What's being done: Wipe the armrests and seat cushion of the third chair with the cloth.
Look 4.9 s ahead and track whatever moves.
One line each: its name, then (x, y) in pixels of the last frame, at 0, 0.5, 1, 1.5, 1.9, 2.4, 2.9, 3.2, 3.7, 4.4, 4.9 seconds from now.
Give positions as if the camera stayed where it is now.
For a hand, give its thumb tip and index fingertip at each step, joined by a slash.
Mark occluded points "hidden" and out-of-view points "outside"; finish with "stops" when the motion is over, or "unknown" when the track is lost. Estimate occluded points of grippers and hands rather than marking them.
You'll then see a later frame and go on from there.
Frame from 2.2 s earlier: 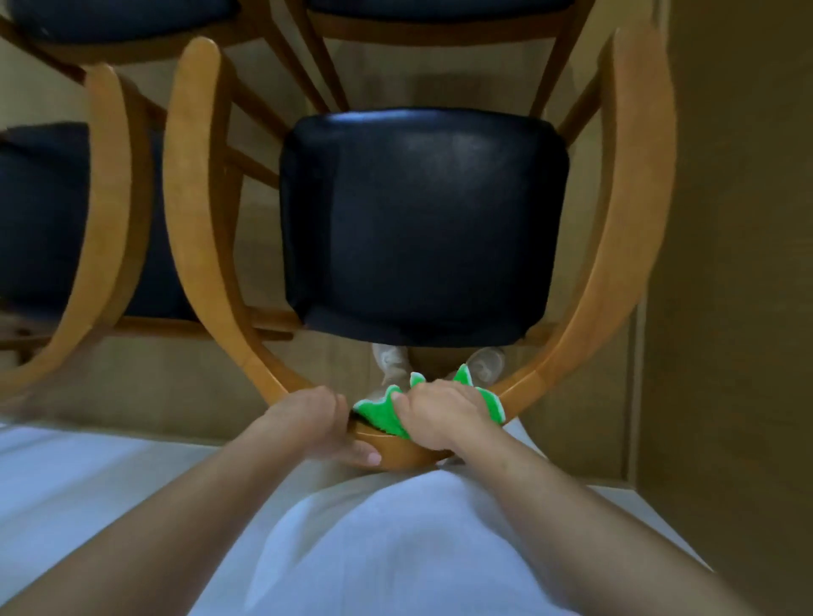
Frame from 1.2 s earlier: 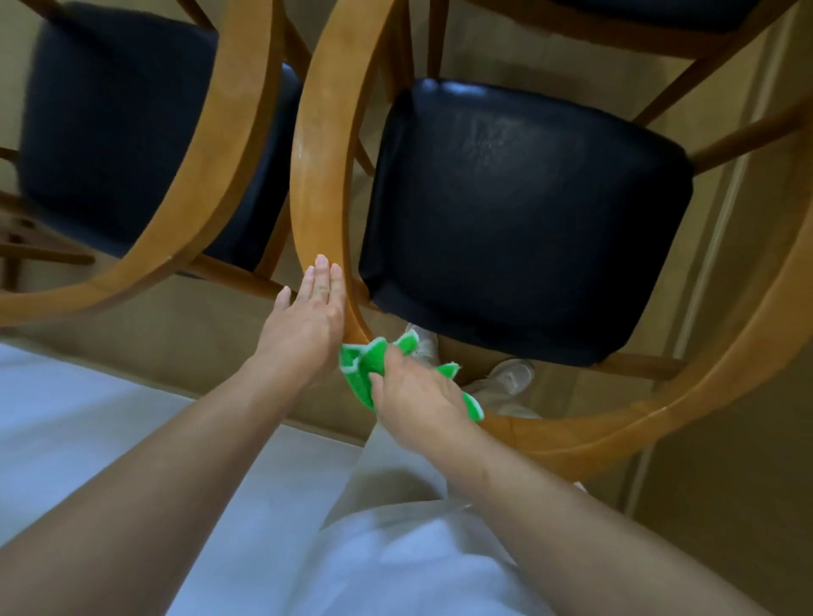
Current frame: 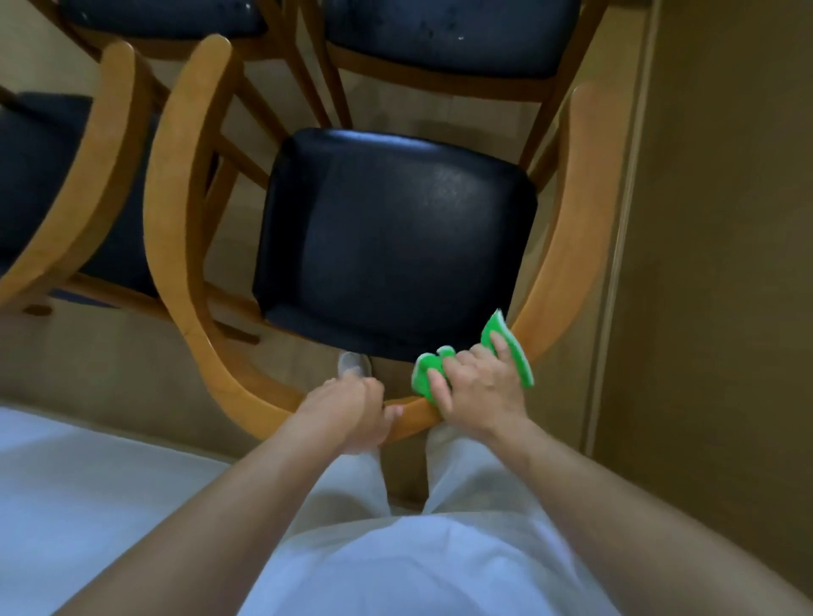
green cleaning cloth with white trim: (473, 359) (554, 244) (544, 303) (579, 122) (571, 244) (563, 94) (563, 266) (578, 124) outside outside outside
left hand: (400, 401)/(376, 395) (480, 393)/(452, 374) (505, 367)/(495, 349) (507, 375)/(492, 357) unknown
right hand: (438, 368)/(454, 371) (531, 259)/(537, 223) (509, 312)/(560, 281) (589, 113)/(629, 98) (567, 242)/(613, 232) (561, 82)/(566, 90) (568, 262)/(565, 277) (578, 117)/(606, 91) outside outside outside

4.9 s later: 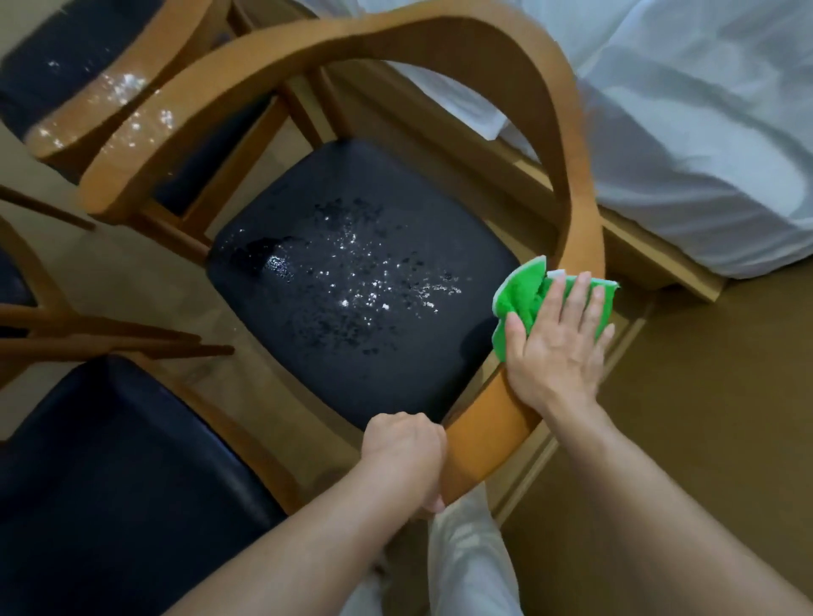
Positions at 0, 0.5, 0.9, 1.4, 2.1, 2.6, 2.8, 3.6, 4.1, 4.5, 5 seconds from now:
green cleaning cloth with white trim: (549, 305) (499, 359) (442, 270) (432, 241) (392, 202) (362, 231) (350, 190) (304, 195) (375, 330) (267, 218) (275, 205)
left hand: (442, 503)/(414, 459) (446, 474)/(402, 455) (458, 424)/(441, 439) (317, 326)/(263, 268) (325, 338)/(258, 272) (320, 341)/(261, 270) (321, 344)/(261, 271) (322, 346)/(263, 275) stops
right hand: (515, 315)/(564, 275) (474, 367)/(475, 354) (447, 249)/(447, 274) (401, 242)/(417, 215) (358, 207)/(378, 179) (340, 250)/(339, 220) (316, 195)/(333, 165) (274, 201)/(285, 171) (367, 351)/(349, 327) (235, 224)/(240, 196) (239, 214)/(247, 189)

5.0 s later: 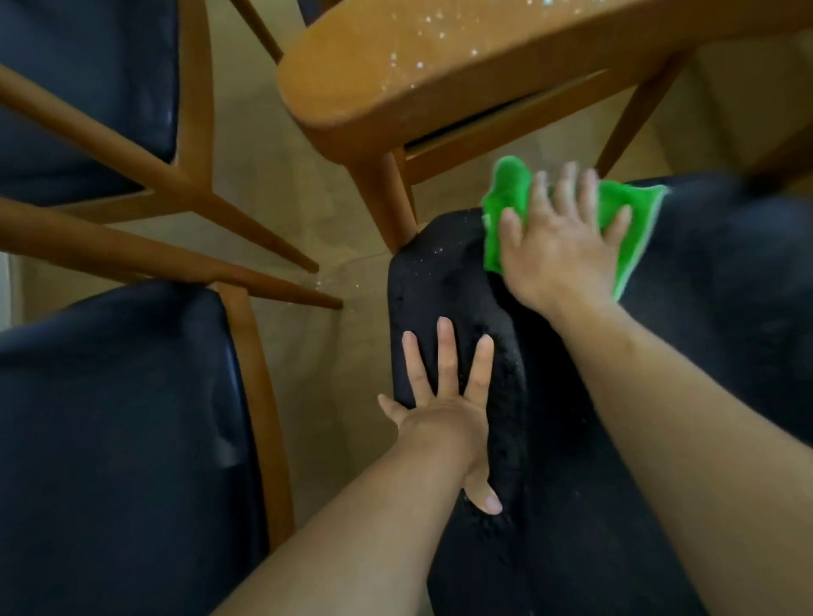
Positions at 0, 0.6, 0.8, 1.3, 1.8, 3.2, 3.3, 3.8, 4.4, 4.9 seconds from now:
green cleaning cloth with white trim: (569, 229) (487, 253) (419, 324) (418, 349) (609, 221) (738, 261) (752, 255) (587, 462) (635, 383) (724, 278)
left hand: (495, 510)/(478, 340) (446, 470)/(447, 408) (387, 459)/(385, 404) (364, 466)/(381, 467) (400, 361)/(398, 365) (524, 429)/(484, 256) (527, 429)/(488, 257) (511, 418)/(479, 263) (516, 424)/(486, 252) (532, 432)/(498, 248)
right hand: (505, 211)/(539, 171) (431, 246)/(483, 191) (374, 349)/(392, 280) (372, 381)/(381, 312) (556, 194)/(596, 169) (710, 268)/(733, 215) (723, 248)/(758, 201) (555, 469)/(591, 403) (584, 390)/(629, 329) (678, 244)/(743, 200)

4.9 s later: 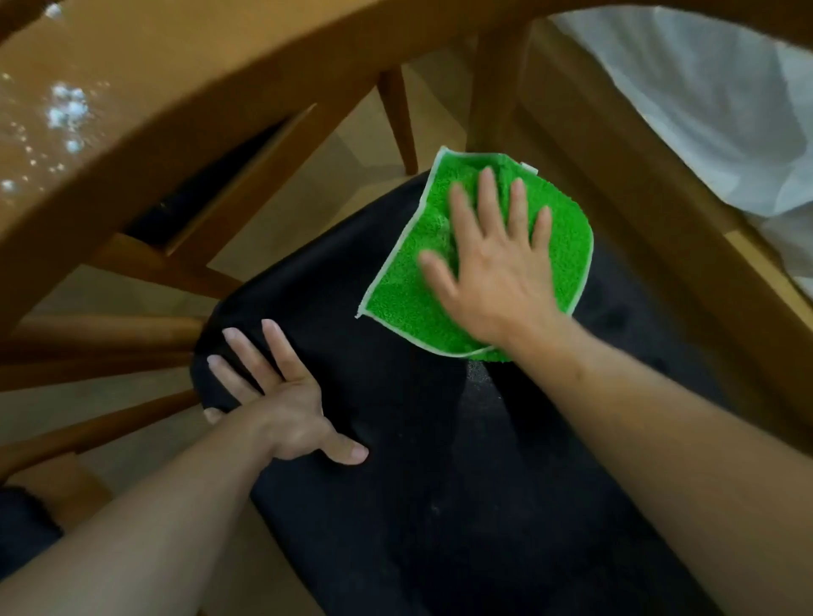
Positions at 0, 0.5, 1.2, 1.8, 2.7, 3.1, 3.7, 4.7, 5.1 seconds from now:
green cleaning cloth with white trim: (475, 258) (474, 272) (453, 357) (457, 281) (488, 236) (645, 375) (649, 357) outside (404, 517)
left hand: (372, 476)/(264, 323) (371, 478)/(263, 326) (371, 477)/(261, 324) (370, 475)/(260, 324) (373, 473)/(256, 326) (376, 472)/(257, 325) (377, 464)/(251, 319) (290, 528)/(271, 506) (268, 533)/(284, 524)
right hand: (421, 248)/(463, 183) (476, 398)/(461, 382) (442, 434)/(441, 449) (412, 323)/(388, 268) (441, 261)/(427, 210) (585, 335)/(622, 298) (593, 348)/(615, 297) outside (347, 572)/(325, 500)

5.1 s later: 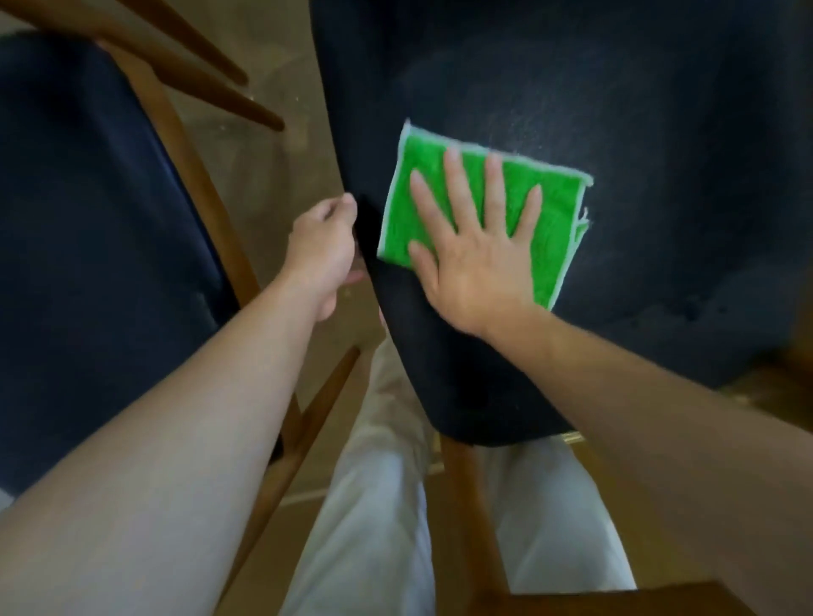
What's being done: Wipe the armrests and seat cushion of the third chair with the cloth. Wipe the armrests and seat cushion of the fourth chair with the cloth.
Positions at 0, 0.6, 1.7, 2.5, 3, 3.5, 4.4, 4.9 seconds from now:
green cleaning cloth with white trim: (484, 218) (462, 257) (741, 248) (781, 157) (765, 47) (617, 184) (609, 328) outside
left hand: (348, 196)/(360, 200) (325, 235)/(336, 245) (528, 162)/(475, 81) (540, 166)/(483, 83) (536, 168)/(485, 77) (546, 180)/(485, 75) (491, 327)/(464, 269) outside
right hand: (414, 248)/(417, 177) (413, 305)/(390, 250) (704, 220)/(758, 179) (754, 117)/outside (713, 31)/outside (562, 213)/(558, 157) (629, 274)/(613, 314) outside

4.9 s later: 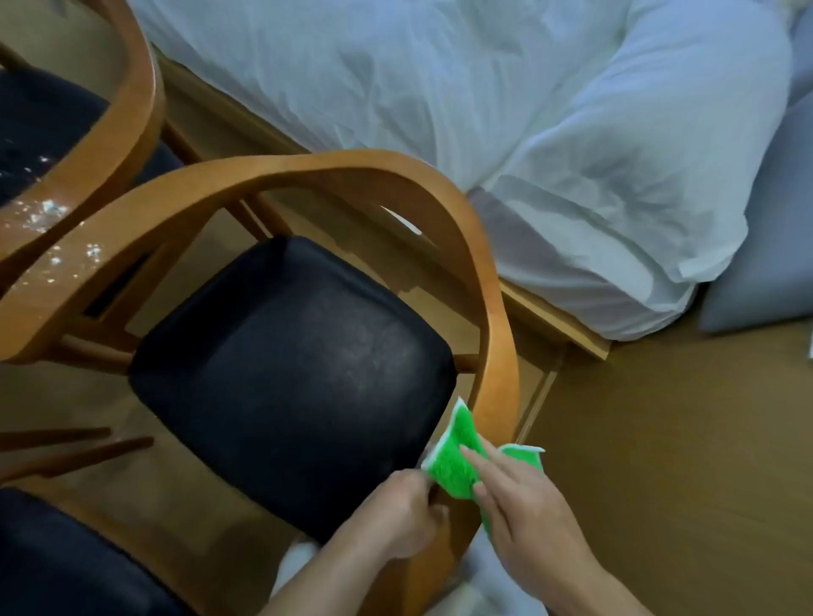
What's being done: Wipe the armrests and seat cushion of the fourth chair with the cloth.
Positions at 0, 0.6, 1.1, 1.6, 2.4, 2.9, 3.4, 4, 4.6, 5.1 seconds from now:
green cleaning cloth with white trim: (475, 461) (486, 297) (489, 317) (387, 175) (333, 170) (254, 184) (173, 214) (149, 232) (14, 351) (8, 357)
left hand: (446, 505)/(448, 494) (457, 501)/(441, 471) (482, 308)/(463, 277) (473, 245)/(430, 233) (396, 162)/(366, 166) (306, 166)/(262, 182) (228, 210)/(200, 249) (184, 156)/(203, 212) (130, 191)/(160, 253) (124, 190)/(155, 253)
right hand: (472, 484)/(451, 440) (483, 305)/(507, 277) (475, 346)/(501, 304) (382, 171)/(364, 142) (332, 182)/(294, 156) (279, 191)/(238, 180) (208, 213)/(167, 226) (175, 224)/(134, 243) (28, 344)/outside (31, 346)/outside

